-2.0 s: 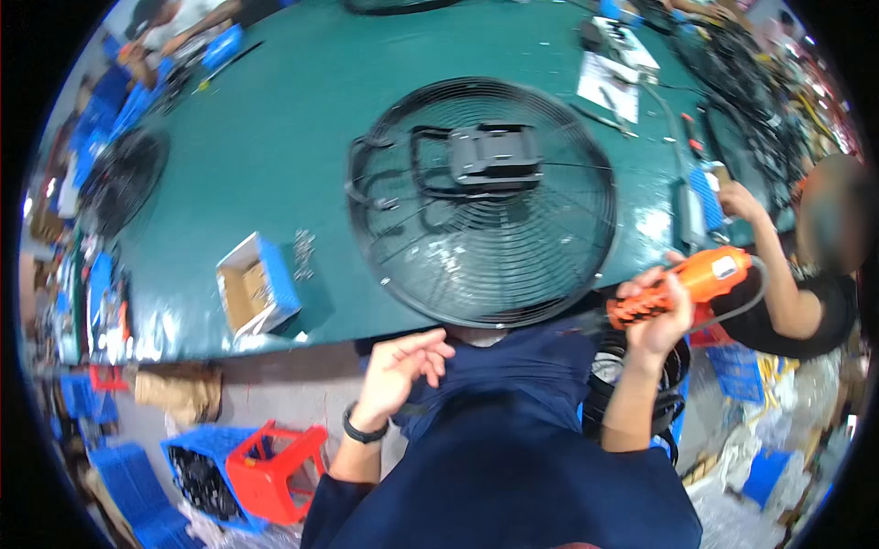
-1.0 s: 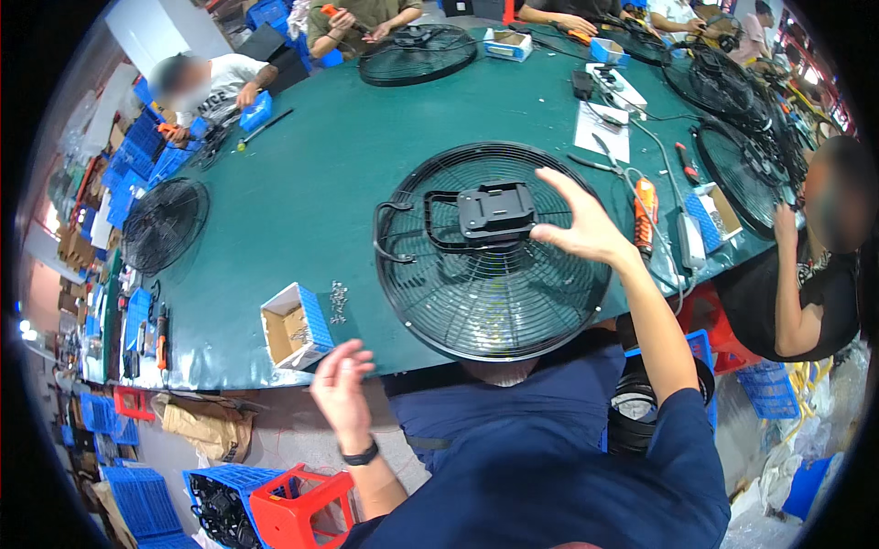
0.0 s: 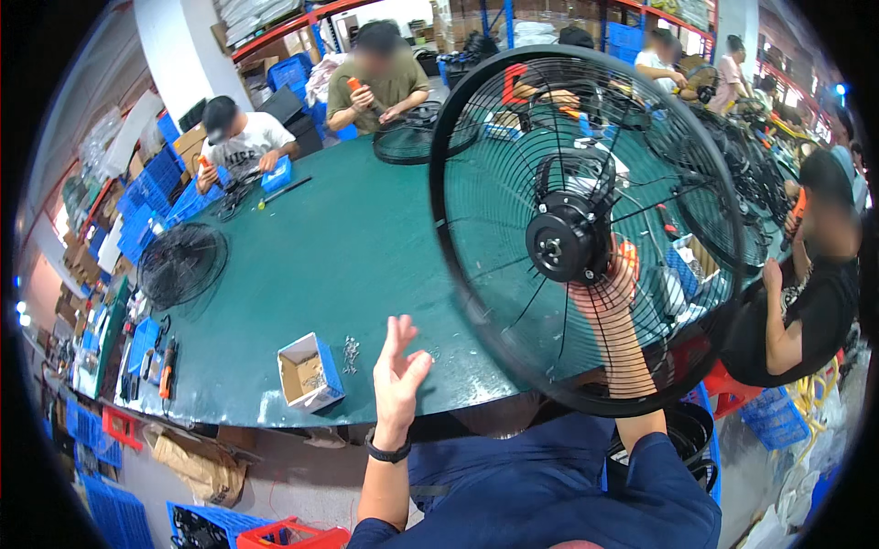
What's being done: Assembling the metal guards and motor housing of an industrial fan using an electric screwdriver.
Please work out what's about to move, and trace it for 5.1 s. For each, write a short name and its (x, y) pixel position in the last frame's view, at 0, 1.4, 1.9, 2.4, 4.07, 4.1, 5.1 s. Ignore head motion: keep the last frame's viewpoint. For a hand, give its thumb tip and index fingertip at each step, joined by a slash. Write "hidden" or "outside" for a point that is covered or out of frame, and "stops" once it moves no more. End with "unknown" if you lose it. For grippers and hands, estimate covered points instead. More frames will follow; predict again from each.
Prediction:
black wire fan guard with motor: (582, 233) (564, 292) (555, 265) (627, 168) hidden hidden hidden
black fan rim ring: hidden hidden hidden hidden (686, 519) (686, 519) (675, 537)
left hand: (427, 357)/(392, 318) (437, 397)/(441, 333) (428, 355)/(442, 306) (523, 398)/(520, 366) (528, 386)/(520, 365) (527, 387)/(520, 364) (515, 384)/(509, 366)
right hand: (565, 271)/(600, 239) (578, 306)/(548, 282) (630, 334)/(630, 290) (690, 212)/(694, 200) (636, 469)/(635, 470) (636, 479)/(637, 480) (673, 542)/outside

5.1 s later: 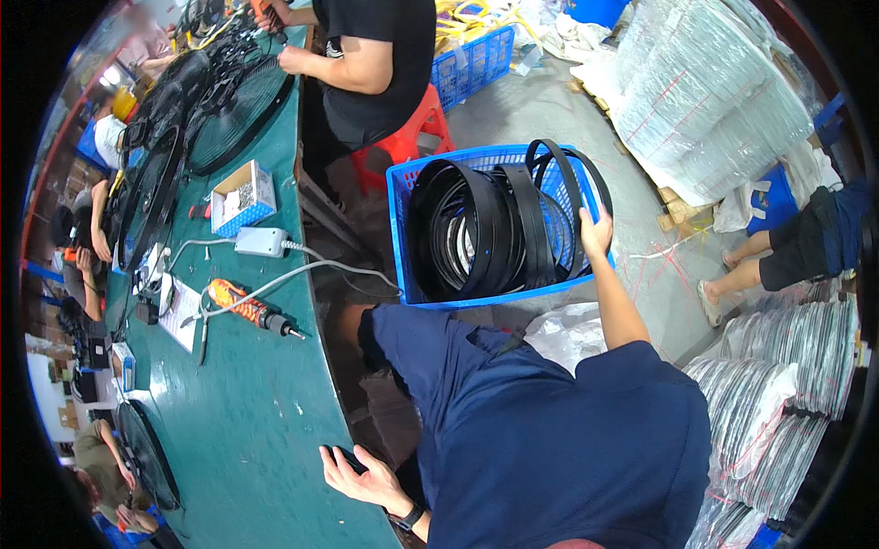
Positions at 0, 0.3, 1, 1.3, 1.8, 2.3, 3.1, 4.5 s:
black fan rim ring: (574, 213) (565, 215) (557, 194) (597, 169) (597, 106) (136, 460) outside (211, 525)
left hand: (353, 450)/(335, 451) (347, 456)/(331, 459) (354, 455)/(333, 460) (352, 449)/(336, 451) (354, 452)/(338, 451) outside/(259, 532) outside outside
right hand: (579, 211)/(601, 205) (613, 212)/(611, 224) (556, 186)/(570, 177) (606, 158)/(622, 147) (711, 197)/(721, 160) (386, 134)/(280, 160) (142, 417)/(134, 410) (150, 344)/(140, 341)

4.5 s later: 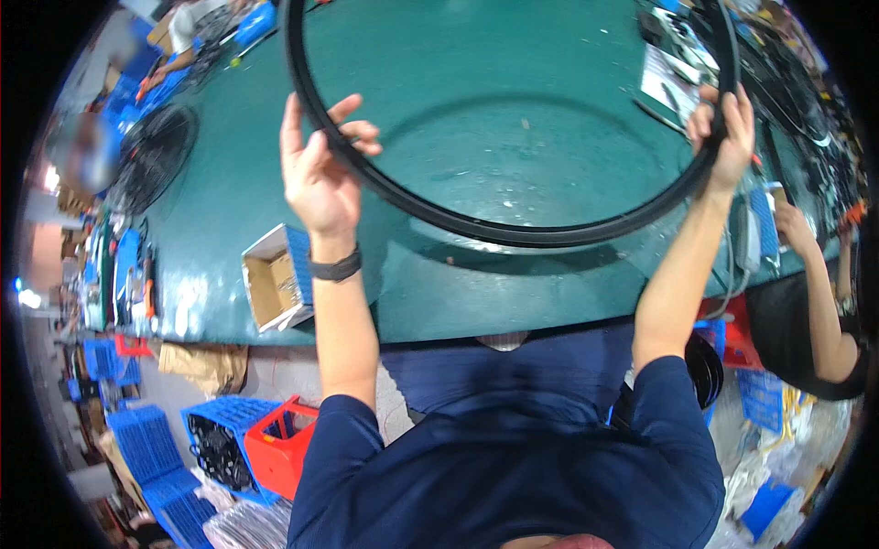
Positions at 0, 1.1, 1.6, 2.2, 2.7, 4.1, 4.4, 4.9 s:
black fan rim ring: (511, 69) (510, 34) (504, 49) (514, 28) (514, 40) (606, 63) (533, 39) (532, 101)
left hand: (317, 137)/(304, 92) (303, 132)/(299, 96) (305, 152)/(298, 93) (341, 136)/(301, 90) (314, 129)/(293, 90) (484, 186)/(408, 88) (345, 162)/(272, 65) (340, 150)/(316, 112)
right hand: (733, 102)/(723, 77) (761, 131)/(743, 96) (781, 147)/(758, 107) (774, 155)/(765, 99) (776, 132)/(773, 94) (574, 208)/(576, 156) (727, 106)/(727, 92) (733, 127)/(719, 94)

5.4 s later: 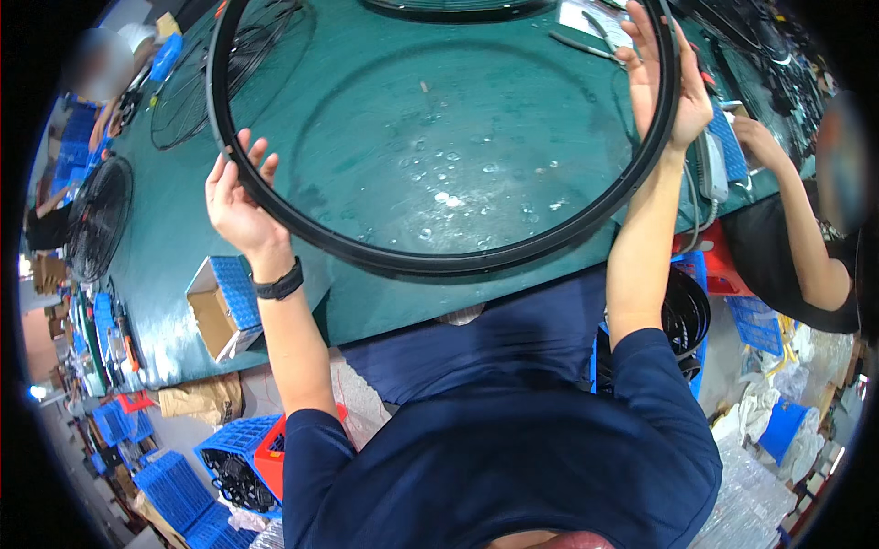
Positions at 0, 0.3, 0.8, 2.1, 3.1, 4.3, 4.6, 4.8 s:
black fan rim ring: (444, 82) (451, 66) (423, 47) (404, 51) (430, 22) outside outside outside
left hand: (226, 166)/(228, 149) (215, 172)/(225, 147) (229, 161)/(231, 136) (212, 183)/(212, 153) (189, 182)/(199, 129) (236, 166)/(226, 113) (259, 174)/(243, 111) (295, 156)/(280, 93)
right hand: (694, 51)/(660, 8) (696, 61)/(668, 17) (703, 74)/(685, 32) (661, 67)/(648, 30) (721, 32)/outside (779, 104)/(778, 58) unknown

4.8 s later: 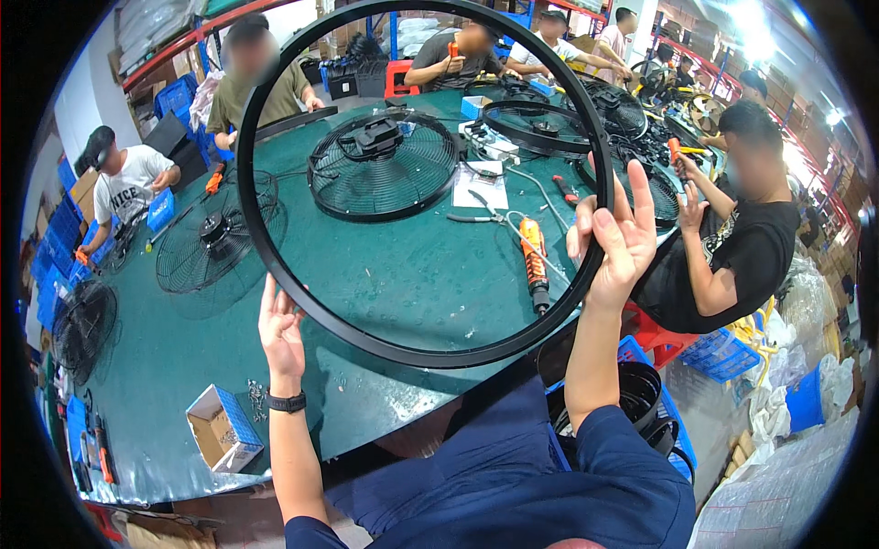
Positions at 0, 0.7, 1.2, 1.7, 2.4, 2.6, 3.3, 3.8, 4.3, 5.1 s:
black fan rim ring: (424, 183) (434, 189) (326, 221) (364, 288) (374, 308) (371, 301) (369, 270) (374, 278) (380, 337) (379, 347)
left hand: (290, 317)/(275, 272) (448, 327)/(437, 241) (277, 324)/(236, 274) (235, 368)/(210, 334) (229, 386)/(233, 359) (238, 389)/(244, 358) (245, 389)/(236, 369) (239, 386)/(237, 364) (289, 391)/(278, 368) (319, 423)/(293, 401)
right hand: (606, 213)/(637, 160) (435, 340)/(552, 283) (473, 282)/(515, 224) (550, 221)/(537, 195) (565, 222)/(548, 195) (570, 226)/(554, 201) (547, 252)/(539, 220) (542, 238)/(529, 211) (494, 271)/(493, 258) (498, 279)/(496, 264)

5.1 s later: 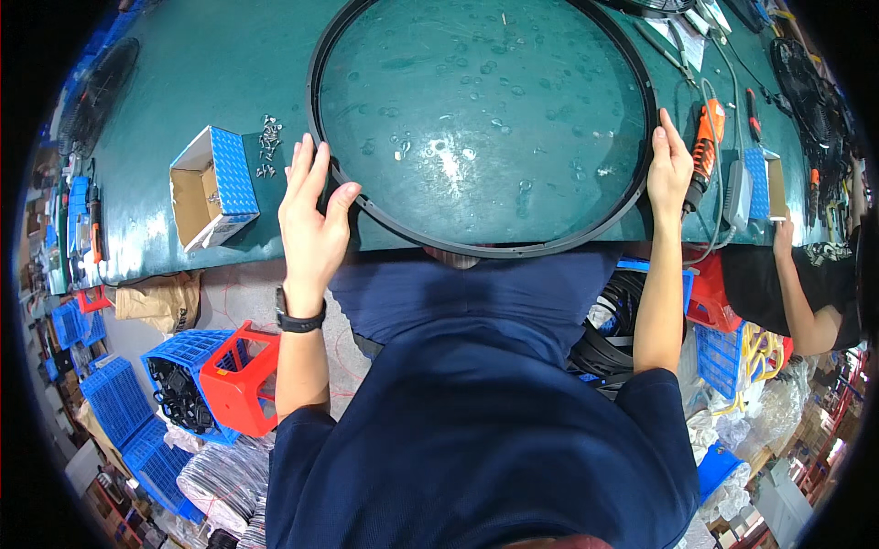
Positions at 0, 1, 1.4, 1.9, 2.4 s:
black fan rim ring: (482, 113) (496, 79) (490, 75) (489, 98) (496, 86)
left hand: (352, 186)/(326, 146) (394, 224)/(328, 144) (388, 223)/(328, 143) unknown
right hand: (658, 129)/(663, 111) (683, 133)/(676, 117) (659, 131)/(661, 116) (666, 135)/(667, 117) (642, 147)/(675, 110)

